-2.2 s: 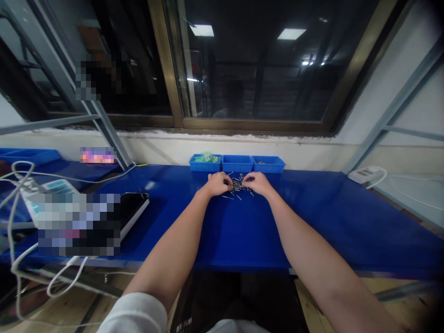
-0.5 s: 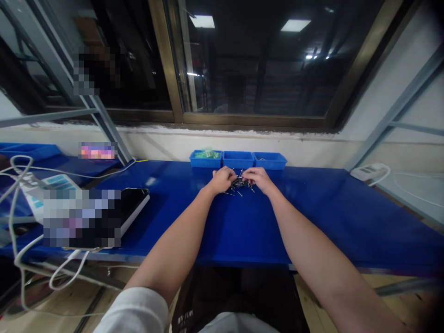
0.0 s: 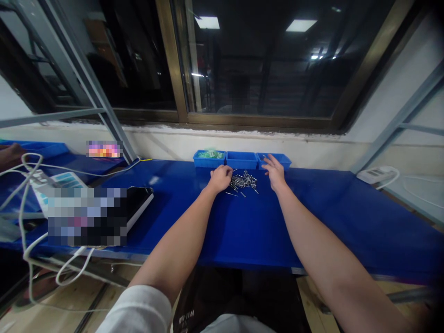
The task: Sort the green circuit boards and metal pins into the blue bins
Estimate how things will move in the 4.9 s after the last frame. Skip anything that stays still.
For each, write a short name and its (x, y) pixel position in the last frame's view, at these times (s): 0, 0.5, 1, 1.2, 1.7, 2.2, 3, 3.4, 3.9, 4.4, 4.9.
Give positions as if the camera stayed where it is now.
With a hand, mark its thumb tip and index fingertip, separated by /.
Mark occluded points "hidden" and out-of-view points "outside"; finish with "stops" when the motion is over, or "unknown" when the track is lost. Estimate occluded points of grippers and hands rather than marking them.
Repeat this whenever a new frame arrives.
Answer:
small metal pin: hidden hidden hidden hidden hidden (246, 173) (256, 172) hidden hidden hidden hidden
left hand: (230, 172)/(232, 172) (232, 175)/(230, 170) (238, 179)/(233, 177) (237, 178)/(233, 178) (237, 179)/(234, 176) (245, 179)/(247, 174) (231, 169)/(230, 164) (233, 174)/(228, 168) (231, 194)/(232, 177) (229, 191)/(231, 188) (236, 178)/(237, 178)
right hand: (263, 165)/(265, 155) (255, 175)/(254, 170) (242, 180)/(242, 177) (242, 180)/(242, 177) (244, 178)/(244, 173) (247, 170)/(245, 171) (256, 167)/(255, 171) (263, 166)/(268, 158) (251, 177)/(249, 176) (250, 177)/(248, 178) (242, 178)/(241, 179)

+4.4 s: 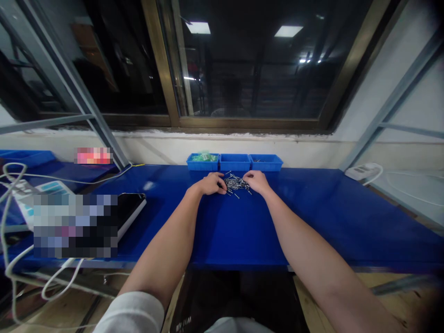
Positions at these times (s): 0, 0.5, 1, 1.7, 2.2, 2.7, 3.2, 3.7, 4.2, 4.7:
small metal pin: hidden (235, 179) (236, 177) (248, 170) hidden hidden hidden hidden hidden hidden
left hand: (224, 193)/(226, 190) (230, 180)/(231, 180) (233, 180)/(235, 181) (232, 197)/(222, 176) (239, 190)/(228, 175) (239, 190)/(230, 175) (241, 188)/(231, 173) (236, 180)/(235, 177) (233, 178)/(234, 179) (232, 176)/(232, 176)
right hand: (245, 179)/(243, 179) (236, 180)/(236, 181) (239, 178)/(237, 179) (254, 168)/(251, 167) (249, 175)/(248, 170) (254, 182)/(248, 180) (249, 184)/(246, 183) (246, 178)/(244, 179) (241, 175)/(239, 175) (249, 170)/(249, 174)

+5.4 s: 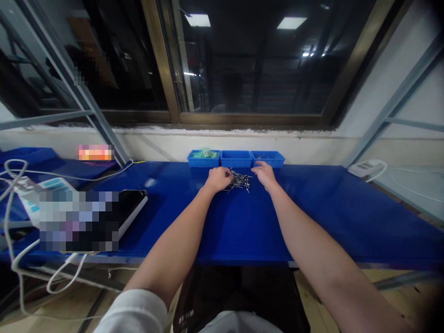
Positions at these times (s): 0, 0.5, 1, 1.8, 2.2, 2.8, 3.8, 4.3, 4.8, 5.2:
left hand: (232, 176)/(231, 178) (231, 192)/(229, 190) (234, 186)/(233, 188) (236, 175)/(234, 176) (224, 170)/(222, 166) (228, 173)/(222, 168) (240, 185)/(232, 174) (240, 186)/(233, 175) (236, 177)/(233, 169) (233, 174)/(233, 176)
right hand: (252, 169)/(254, 162) (249, 173)/(248, 168) (244, 172)/(242, 170) (245, 172)/(243, 173) (248, 168)/(248, 174) (251, 169)/(250, 163) (243, 176)/(242, 173) (245, 176)/(243, 178) (246, 174)/(242, 176) (240, 174)/(238, 172)

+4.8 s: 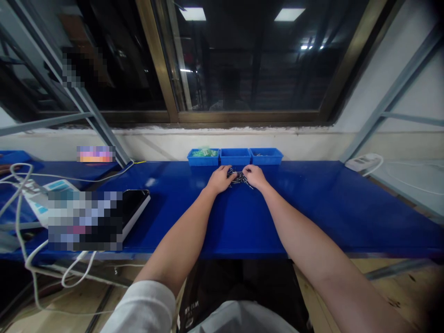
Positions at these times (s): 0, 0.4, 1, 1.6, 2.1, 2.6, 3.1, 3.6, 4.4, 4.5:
right hand: (246, 172)/(242, 173) (240, 172)/(238, 170) (250, 165)/(248, 168) (257, 162)/(266, 154) (249, 176)/(246, 176) (243, 172)/(240, 173) (243, 168)/(241, 169) (250, 166)/(249, 168) (259, 171)/(255, 166) (258, 173)/(254, 169)

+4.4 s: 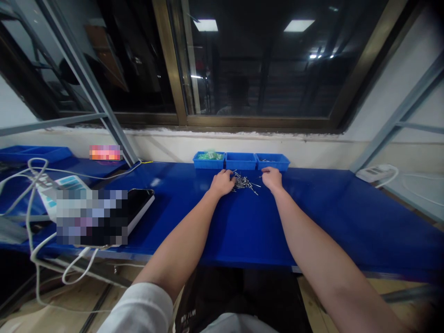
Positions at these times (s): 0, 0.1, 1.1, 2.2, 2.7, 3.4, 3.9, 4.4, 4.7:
left hand: (235, 178)/(233, 174) (235, 178)/(233, 174) (236, 179)/(235, 175) (241, 175)/(239, 176) (236, 174)/(236, 175) (233, 176)/(229, 173) (235, 176)/(233, 174) (243, 180)/(242, 183) (240, 178)/(240, 181)
right hand: (264, 176)/(260, 171) (263, 178)/(259, 174) (256, 173)/(250, 171) (251, 171)/(249, 172) (259, 171)/(267, 156) (254, 184)/(255, 184) (250, 174)/(249, 173) (244, 174)/(245, 176) (244, 175)/(243, 172)

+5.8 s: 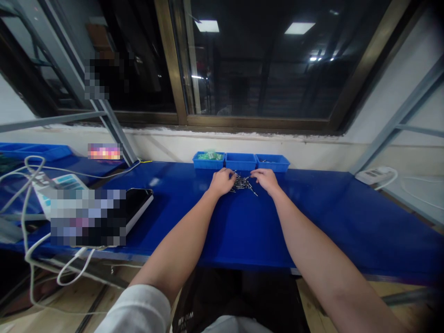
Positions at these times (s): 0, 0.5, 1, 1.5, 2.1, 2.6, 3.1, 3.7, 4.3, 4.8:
left hand: (235, 175)/(234, 175) (233, 177)/(233, 176) (235, 179)/(231, 174) (236, 178)/(231, 174) (244, 181)/(245, 180) (241, 177)/(241, 181) (239, 172)/(236, 170) (230, 174)/(229, 171) (235, 178)/(231, 174) (236, 179)/(232, 176)
right hand: (253, 175)/(250, 174) (262, 173)/(266, 159) (251, 181)/(250, 182) (249, 181)/(249, 183) (242, 177)/(241, 180) (243, 176)/(242, 173) (250, 173)/(247, 174) unknown

